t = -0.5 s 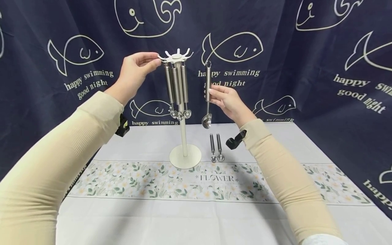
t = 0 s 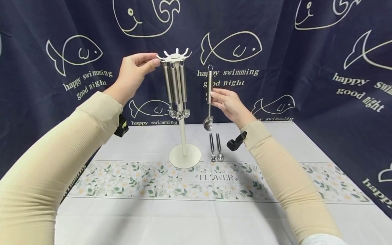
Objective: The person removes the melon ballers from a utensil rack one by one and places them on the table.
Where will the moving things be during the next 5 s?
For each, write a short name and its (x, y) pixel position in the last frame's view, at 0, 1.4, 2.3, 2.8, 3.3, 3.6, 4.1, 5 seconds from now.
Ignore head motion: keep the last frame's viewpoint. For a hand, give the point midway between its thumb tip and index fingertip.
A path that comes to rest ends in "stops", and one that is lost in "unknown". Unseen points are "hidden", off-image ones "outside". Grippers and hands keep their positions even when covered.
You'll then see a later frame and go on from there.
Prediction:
large steel scoop: (209, 98) (222, 123) (226, 133) (227, 139) (227, 142) stops
right hand: (214, 92) (225, 116) (229, 127) (231, 132) (231, 136) stops

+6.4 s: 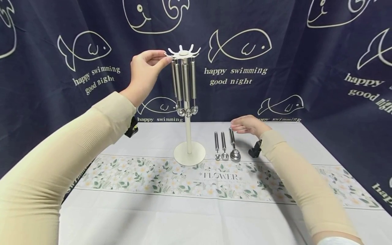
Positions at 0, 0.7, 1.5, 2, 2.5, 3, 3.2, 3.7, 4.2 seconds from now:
small steel melon baller: (194, 86) (194, 86) (194, 86) (194, 86) (195, 85) (196, 85) (197, 85) (200, 83) (205, 80)
right hand: (236, 123) (227, 111) (217, 95) (204, 86) (200, 87) (200, 87) (201, 87) (205, 86) (209, 84)

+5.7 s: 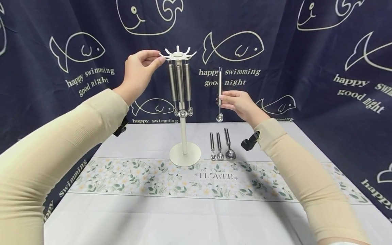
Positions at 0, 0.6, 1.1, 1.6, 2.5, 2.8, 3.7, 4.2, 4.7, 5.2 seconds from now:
small steel melon baller: (220, 95) (229, 102) (235, 110) (238, 121) (242, 133) (240, 138) (240, 145) stops
right hand: (224, 96) (233, 102) (238, 111) (241, 121) (244, 133) (244, 137) (244, 144) stops

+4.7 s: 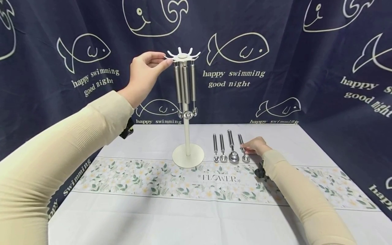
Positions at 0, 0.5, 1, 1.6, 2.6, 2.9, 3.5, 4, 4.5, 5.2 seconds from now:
small steel melon baller: (194, 88) (194, 88) (194, 88) (194, 88) (194, 88) (194, 88) (194, 88) (194, 88) (195, 86) (201, 85)
right hand: (250, 146) (249, 146) (249, 139) (243, 122) (222, 102) (214, 98) (202, 89) (198, 88) (199, 85) (205, 84)

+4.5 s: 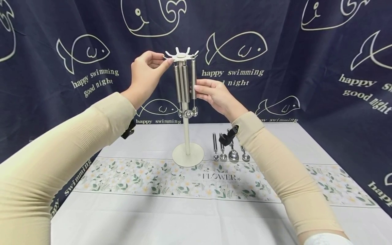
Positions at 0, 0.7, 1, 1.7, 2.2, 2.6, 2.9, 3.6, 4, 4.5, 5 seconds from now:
small steel melon baller: (194, 85) (200, 84) (203, 86) (212, 93) (219, 98) (225, 103) (229, 107) (239, 116) (245, 121) (251, 129) (253, 137)
right hand: (198, 85) (204, 83) (207, 86) (217, 91) (223, 96) (229, 101) (234, 106) (243, 115) (250, 119) (255, 127) (256, 135)

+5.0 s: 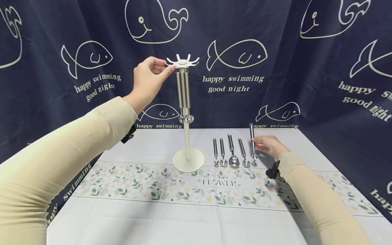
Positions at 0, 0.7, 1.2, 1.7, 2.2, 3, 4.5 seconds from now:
small steel melon baller: (253, 142) (252, 149) (251, 151) stops
right hand: (256, 140) (255, 146) (254, 149) (254, 149) (255, 149) (256, 149) (244, 127)

